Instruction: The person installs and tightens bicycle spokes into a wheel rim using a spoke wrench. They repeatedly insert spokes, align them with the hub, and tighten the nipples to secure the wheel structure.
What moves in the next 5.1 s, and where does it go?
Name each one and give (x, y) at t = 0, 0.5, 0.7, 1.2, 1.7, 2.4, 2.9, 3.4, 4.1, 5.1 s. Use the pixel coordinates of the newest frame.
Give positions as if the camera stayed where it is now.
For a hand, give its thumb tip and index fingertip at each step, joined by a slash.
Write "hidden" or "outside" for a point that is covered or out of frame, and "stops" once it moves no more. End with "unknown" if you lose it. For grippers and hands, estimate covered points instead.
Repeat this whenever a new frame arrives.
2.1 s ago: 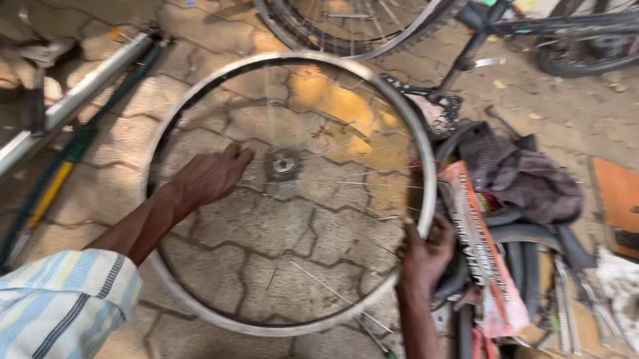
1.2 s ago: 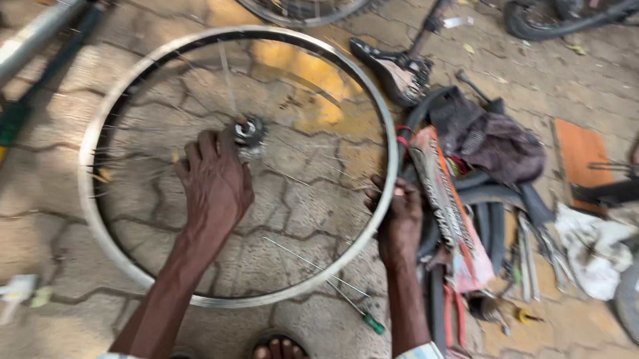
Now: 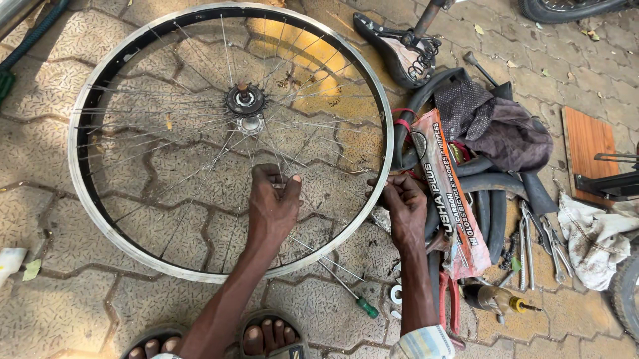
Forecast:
bicycle wheel with silver rim and spokes: (232, 140) (232, 137) (233, 136) (232, 136) (240, 135) (236, 137) (238, 138) (237, 137) (227, 139) (216, 149)
left hand: (297, 180)/(279, 171) (325, 224)/(323, 218) (328, 228)/(321, 224) (334, 219)/(300, 194) (235, 125)/(225, 98) (198, 124)/(206, 114) (250, 143)/(262, 150) (249, 156)/(252, 151) (288, 163)/(299, 161) (295, 175)/(278, 176)
right hand: (382, 182)/(380, 179) (393, 156)/(389, 153) (394, 160)/(388, 149) (389, 166)/(383, 155) (392, 170)/(387, 159) (372, 177)/(384, 160) (376, 173)/(385, 157) (375, 173)/(383, 157) (370, 178)/(382, 162) (365, 186)/(377, 169)

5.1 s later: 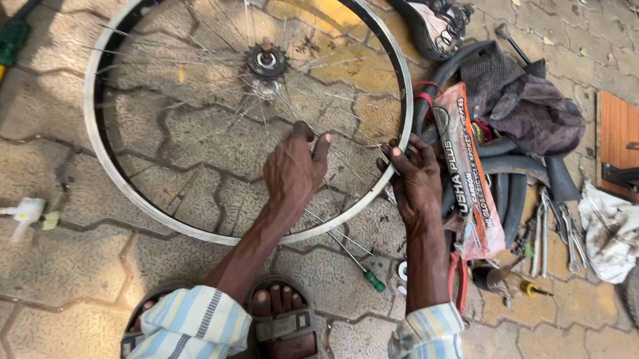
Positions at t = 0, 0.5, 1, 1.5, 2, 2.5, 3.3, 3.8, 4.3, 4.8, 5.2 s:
bicycle wheel with silver rim and spokes: (249, 105) (245, 108) (239, 110) (237, 110) (235, 111) (238, 113) (241, 113) (244, 113) (242, 113) (243, 114) (236, 111)
left hand: (325, 136)/(308, 136) (351, 180)/(335, 175) (344, 188)/(341, 176) (346, 191)/(345, 183) (348, 192)/(346, 188) (347, 196)/(344, 184) (355, 199)/(368, 191) (367, 209)/(375, 179) (373, 205)/(380, 183) (376, 209)/(378, 180) (367, 211)/(377, 181)
right hand: (395, 152)/(407, 136) (393, 157)/(405, 143) (402, 179)/(402, 173) (384, 231)/(380, 227) (377, 212)/(382, 206) (368, 216)/(378, 213) (374, 214)/(375, 207) (374, 217)/(378, 209) (373, 217)/(378, 212) (375, 216)/(375, 211) (404, 242)/(401, 233)

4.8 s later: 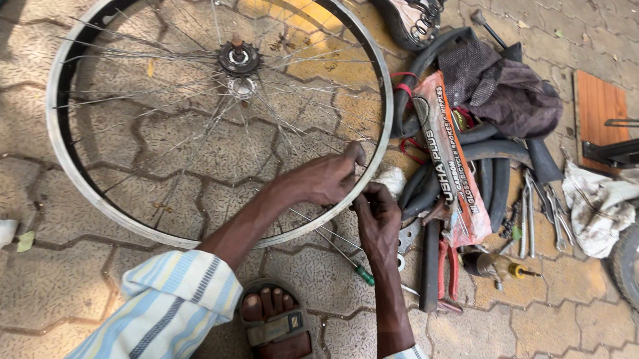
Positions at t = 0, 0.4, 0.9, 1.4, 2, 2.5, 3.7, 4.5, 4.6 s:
bicycle wheel with silver rim and spokes: (220, 104) (212, 101) (209, 100) (209, 102) (212, 99) (215, 100) (228, 110) (238, 108) (237, 108)
left hand: (356, 187)/(356, 160) (349, 190)/(356, 161) (345, 187)/(356, 161) (338, 194)/(356, 166) (351, 175)/(360, 156) (367, 149)/(366, 148) (221, 97)/(215, 66) (197, 89)/(205, 77) (195, 94)/(204, 81)
right hand: (356, 194)/(356, 190) (387, 218)/(384, 211) (363, 244)/(360, 245) (414, 240)/(408, 233) (420, 252)/(406, 236) (394, 233)/(391, 226) (367, 190)/(370, 189) (377, 169)/(381, 171) (379, 167)/(382, 168)

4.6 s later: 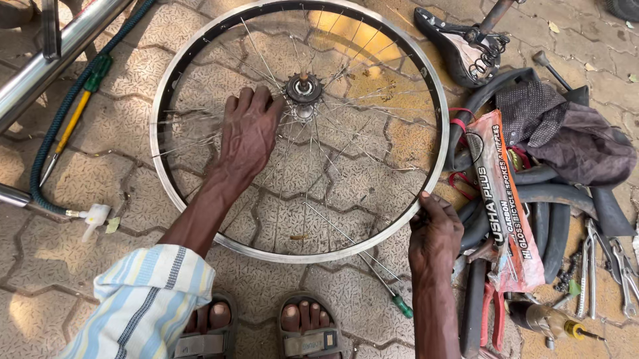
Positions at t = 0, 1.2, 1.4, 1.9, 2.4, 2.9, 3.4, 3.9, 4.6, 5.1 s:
bicycle wheel with silver rim and spokes: (300, 129) (295, 140) (295, 140) (290, 134) (288, 130) (284, 130) (283, 128) (283, 129) (280, 128) (275, 125)
left hand: (266, 113)/(275, 103) (244, 119)/(255, 111) (251, 111)/(250, 115) (259, 109)/(256, 98) (289, 138)/(287, 141) (280, 124)/(274, 118) (299, 122)/(295, 118) (311, 137)/(310, 143) (357, 169)/(314, 145) (385, 210)/(385, 212)
right hand: (427, 196)/(430, 197) (430, 184)/(438, 182) (418, 182)/(428, 188) (415, 176)/(426, 178) (415, 172)/(426, 176) (415, 172)/(427, 176) (414, 173)/(427, 176) (416, 167)/(425, 171) (419, 160)/(429, 162) (443, 175)/(440, 170)

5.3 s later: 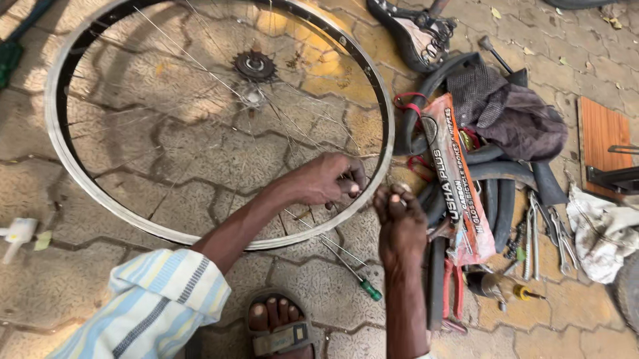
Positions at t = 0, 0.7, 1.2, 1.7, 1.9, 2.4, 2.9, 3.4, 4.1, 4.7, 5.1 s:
left hand: (351, 194)/(356, 191) (357, 193)/(357, 179) (352, 191)/(357, 177) (353, 194)/(356, 178) (347, 195)/(358, 179) (357, 184)/(363, 172) (364, 188)/(372, 166) (356, 188)/(368, 164) (354, 191)/(375, 162) (365, 175)/(373, 154) (337, 183)/(347, 172)
right hand: (396, 199)/(396, 189) (366, 208)/(370, 202) (362, 205)/(371, 201) (357, 207)/(359, 202) (361, 205)/(364, 199) (364, 204)/(364, 198) (359, 204)/(369, 195) (400, 262)/(400, 260) (395, 215)/(396, 213) (378, 215)/(379, 204) (375, 199)/(374, 195)

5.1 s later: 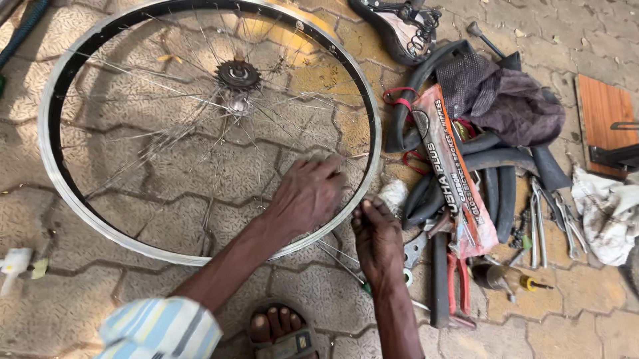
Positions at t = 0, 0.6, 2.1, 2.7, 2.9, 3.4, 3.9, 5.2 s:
bicycle wheel with silver rim and spokes: (210, 126) (211, 128) (208, 124) (212, 126) (216, 124) (221, 125) stops
left hand: (327, 191)/(336, 179) (341, 204)/(346, 201) (344, 194)/(344, 179) (340, 192)/(344, 178) (340, 182)/(328, 185) (343, 205)/(337, 201) (348, 193)/(336, 190) (349, 192)/(336, 198)
right hand: (367, 203)/(366, 200) (370, 204)/(372, 195) (354, 209)/(360, 208) stops

